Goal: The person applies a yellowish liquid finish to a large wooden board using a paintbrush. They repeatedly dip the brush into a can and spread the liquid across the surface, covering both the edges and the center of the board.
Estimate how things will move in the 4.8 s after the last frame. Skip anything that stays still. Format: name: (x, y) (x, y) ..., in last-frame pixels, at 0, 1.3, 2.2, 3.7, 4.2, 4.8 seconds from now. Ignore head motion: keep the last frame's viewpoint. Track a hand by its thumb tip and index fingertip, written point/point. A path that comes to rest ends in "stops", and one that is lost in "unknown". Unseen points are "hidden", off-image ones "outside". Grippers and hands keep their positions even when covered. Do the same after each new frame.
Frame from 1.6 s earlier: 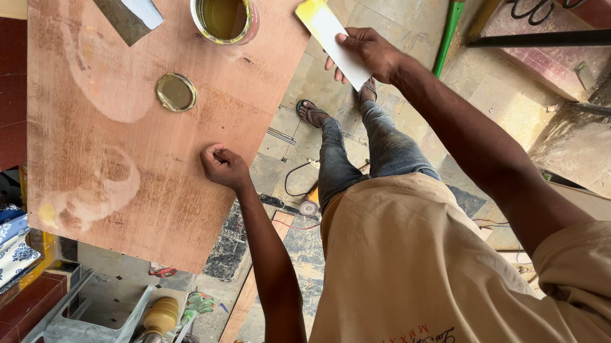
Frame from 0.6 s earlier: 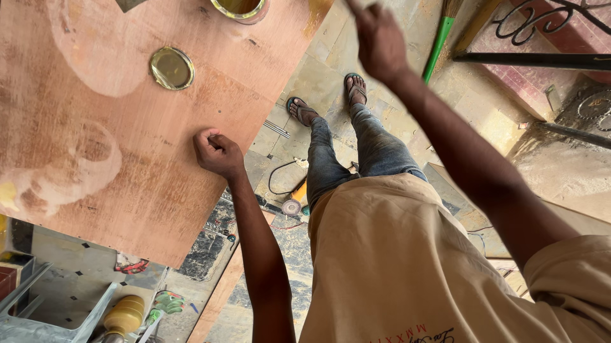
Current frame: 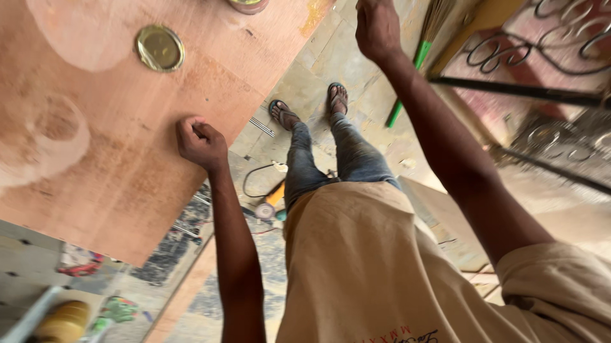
flat white spreader strip with yellow-coated tip: hidden (296, 44) (284, 63) (248, 138) (239, 114) (230, 140)
left hand: (196, 124)/(201, 121) (202, 126)/(202, 122) (205, 125)/(208, 122) (176, 153)/(181, 150) (178, 154)/(182, 151) (162, 167)/(166, 163)
right hand: (363, 5)/(361, 4) (321, 71)/(304, 46) (310, 88)/(296, 64) (280, 147)/(254, 130) (265, 134)/(251, 115) (264, 153)/(242, 134)

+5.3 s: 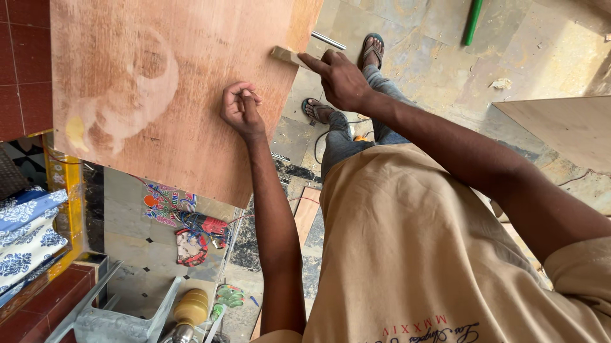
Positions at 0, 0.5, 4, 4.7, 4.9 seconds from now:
flat white spreader strip with yellow-coated tip: (291, 58) (304, 81) outside outside outside
left hand: (245, 90)/(247, 85) (244, 93)/(247, 86) (205, 91)/(207, 86) (216, 96)/(215, 90) (223, 99)/(220, 94)
right hand: (323, 73)/(301, 52) (338, 94)/(310, 73) outside outside outside

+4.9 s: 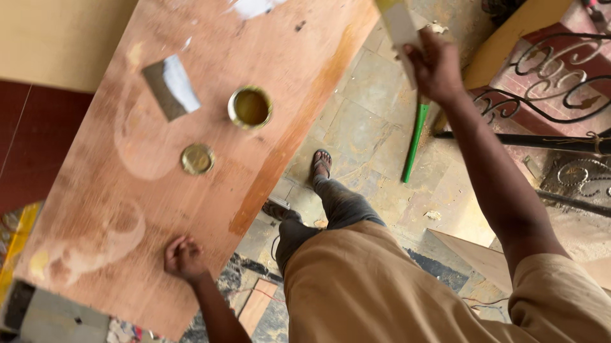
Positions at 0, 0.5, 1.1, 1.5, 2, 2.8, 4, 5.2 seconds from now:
flat white spreader strip with yellow-coated tip: (401, 33) (270, 94) (289, 97) (322, 122) (290, 96) (274, 104) (247, 269) (234, 244)
left hand: (182, 242)/(180, 237) (191, 238)/(190, 233) (192, 238)/(190, 235) (190, 237)/(190, 234) (193, 235)/(193, 230) (195, 231)/(196, 227) (143, 278)/(145, 275) (144, 279)/(147, 275)
right hand: (407, 48)/(405, 44) (302, 88)/(296, 84) (290, 93)/(297, 93) (324, 120)/(326, 114) (300, 99)/(293, 96) (287, 104)/(269, 103) (253, 277)/(245, 265) (244, 259)/(239, 248)

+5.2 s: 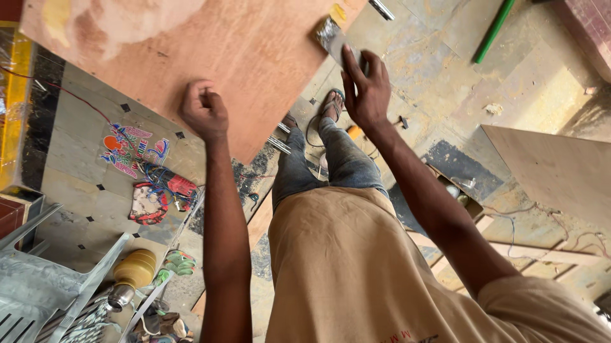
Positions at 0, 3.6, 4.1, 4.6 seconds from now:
flat white spreader strip with yellow-coated tip: (336, 44) hidden (306, 85) hidden

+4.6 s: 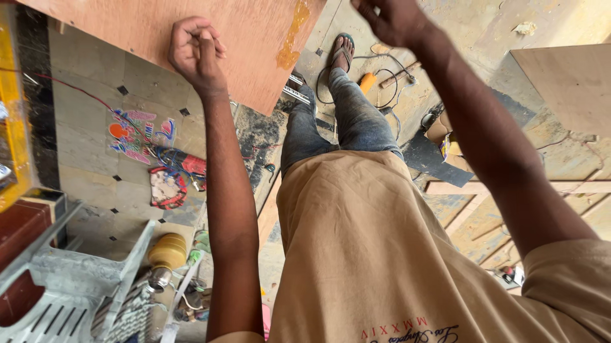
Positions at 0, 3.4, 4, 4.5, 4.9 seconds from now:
flat white spreader strip with yellow-coated tip: hidden (262, 94) (253, 86) (234, 87) (225, 93)
left hand: (204, 30)/(206, 24) (174, 16)/(179, 18) (155, 34)/(157, 35) (143, 33)/(150, 40) (126, 25)/(133, 35)
right hand: (355, 4)/(356, 7) (287, 119)/(274, 96) (248, 118)/(256, 96) (217, 103)/(232, 93) (206, 118)/(220, 106)

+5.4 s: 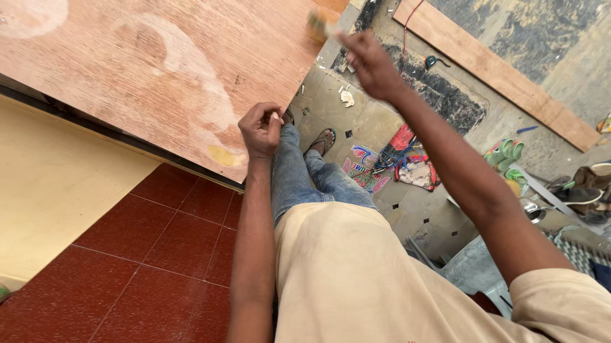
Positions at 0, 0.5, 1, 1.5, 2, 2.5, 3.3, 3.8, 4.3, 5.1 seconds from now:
flat white spreader strip with yellow-coated tip: (327, 29) hidden hidden hidden (305, 67) (324, 90) (294, 84) (297, 76) (289, 94) (278, 121)
left hand: (273, 112)/(279, 107) (276, 114)/(280, 109) (276, 116)/(281, 110) (275, 117)/(280, 111) (275, 114)/(279, 108) (275, 113)/(279, 108) (273, 121)/(279, 121) (283, 164)/(288, 161) (278, 163)/(284, 160) (272, 170)/(278, 167)
right hand: (348, 55)/(337, 33) (348, 33)/(340, 13) (340, 47)/(336, 39) unknown

